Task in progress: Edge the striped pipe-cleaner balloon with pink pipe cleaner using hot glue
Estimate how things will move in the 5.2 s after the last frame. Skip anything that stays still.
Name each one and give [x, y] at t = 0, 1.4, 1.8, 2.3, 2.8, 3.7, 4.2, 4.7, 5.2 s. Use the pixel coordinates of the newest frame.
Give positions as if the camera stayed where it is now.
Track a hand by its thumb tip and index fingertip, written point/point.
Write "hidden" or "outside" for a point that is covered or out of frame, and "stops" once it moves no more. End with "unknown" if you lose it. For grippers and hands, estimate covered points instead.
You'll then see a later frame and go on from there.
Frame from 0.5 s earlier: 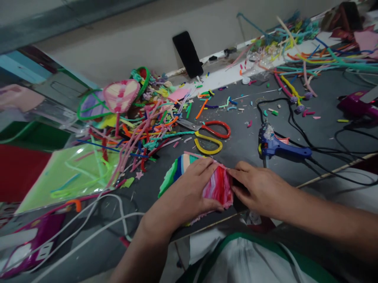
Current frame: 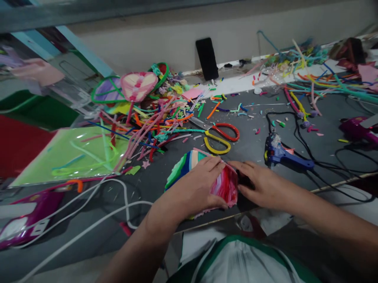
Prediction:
blue hot glue gun: [280, 154] [280, 154] [280, 154] [280, 154] [280, 154] [280, 154] [280, 154] [278, 152] [298, 163]
right hand: [242, 185]/[228, 164] [242, 185]/[227, 169] [242, 185]/[228, 170] [241, 186]/[227, 169] [243, 184]/[235, 169] [240, 199]/[231, 174] [247, 193]/[238, 169] [288, 160]/[284, 144] [282, 173]/[282, 170]

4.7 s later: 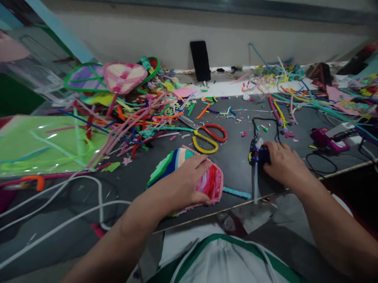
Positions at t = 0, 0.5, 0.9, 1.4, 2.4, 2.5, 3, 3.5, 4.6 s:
blue hot glue gun: [260, 154] [275, 163] [248, 180] [243, 178] [247, 182] [249, 184] [250, 184] [236, 183] [231, 181]
left hand: [212, 204]/[214, 165] [212, 204]/[213, 165] [212, 205]/[213, 165] [212, 206]/[213, 165] [211, 204]/[213, 165] [211, 204]/[213, 165] [212, 204]/[213, 164] [211, 205]/[214, 153] [211, 203]/[215, 153]
right hand: [268, 161]/[265, 146] [262, 172]/[262, 170] [246, 184]/[245, 181] [244, 181]/[243, 178] [248, 185]/[250, 185] [250, 186]/[252, 186] [252, 187]/[253, 186] [240, 182]/[243, 182] [236, 179]/[238, 179]

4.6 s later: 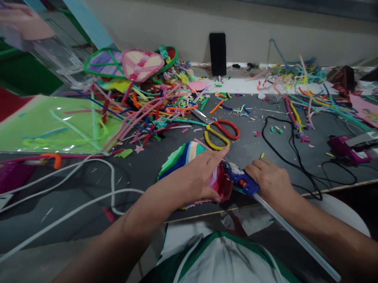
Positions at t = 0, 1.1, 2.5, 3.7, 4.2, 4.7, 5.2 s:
striped pipe-cleaner balloon: [196, 175] [198, 173] hidden [205, 171] stops
blue hot glue gun: [242, 180] hidden [251, 150] [266, 160] [248, 192] [242, 188] [243, 189]

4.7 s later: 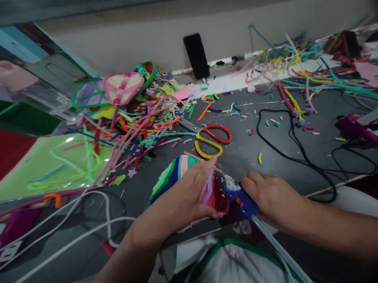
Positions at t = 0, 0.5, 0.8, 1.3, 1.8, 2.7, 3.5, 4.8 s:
blue hot glue gun: [240, 198] [243, 199] [245, 202] [258, 210] [255, 197] [249, 200] [249, 205] [237, 191]
right hand: [252, 197]/[247, 195] [256, 197]/[251, 196] [258, 199]/[254, 200] [270, 211]/[265, 210] [264, 200]/[260, 199] [261, 196]/[256, 197] [258, 195]/[252, 196] [249, 188]/[244, 188]

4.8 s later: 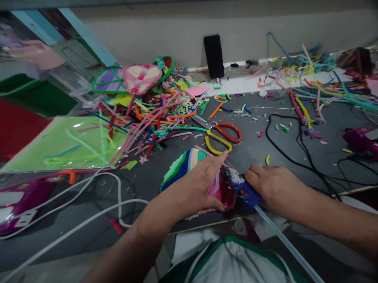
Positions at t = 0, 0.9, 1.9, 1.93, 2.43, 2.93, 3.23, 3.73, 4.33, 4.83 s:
blue hot glue gun: [244, 188] [272, 207] [262, 203] [263, 203] [280, 214] [289, 215] [286, 188] [247, 133] [233, 141] [231, 142]
right hand: [257, 186]/[251, 185] [285, 212]/[276, 210] [277, 207]/[268, 205] [278, 208]/[270, 207] [287, 220]/[284, 222] [283, 216]/[281, 215] [273, 192]/[276, 192] [237, 154]/[244, 143] [229, 160]/[236, 149] [227, 162]/[233, 149]

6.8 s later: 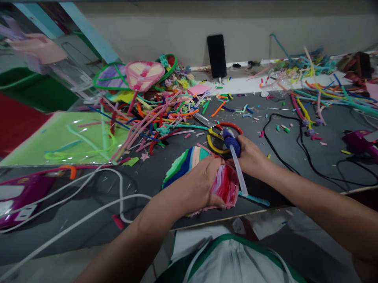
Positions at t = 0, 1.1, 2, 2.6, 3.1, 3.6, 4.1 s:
striped pipe-cleaner balloon: [202, 180] [202, 180] [205, 182] [207, 184] [204, 182] [201, 182] [186, 188]
blue hot glue gun: [231, 142] [252, 155] [236, 150] [234, 153] [234, 152] [239, 149] [277, 134]
left hand: [230, 210]/[231, 169] [228, 211]/[229, 167] [231, 212]/[235, 161] [196, 190]/[193, 159] [179, 185]/[171, 170] [178, 179]/[175, 167] [182, 157]/[184, 149]
right hand: [230, 159]/[235, 149] [243, 169]/[243, 163] [234, 164]/[231, 160] [233, 165]/[226, 162] [233, 166]/[228, 161] [237, 164]/[231, 158] [260, 153]/[254, 148]

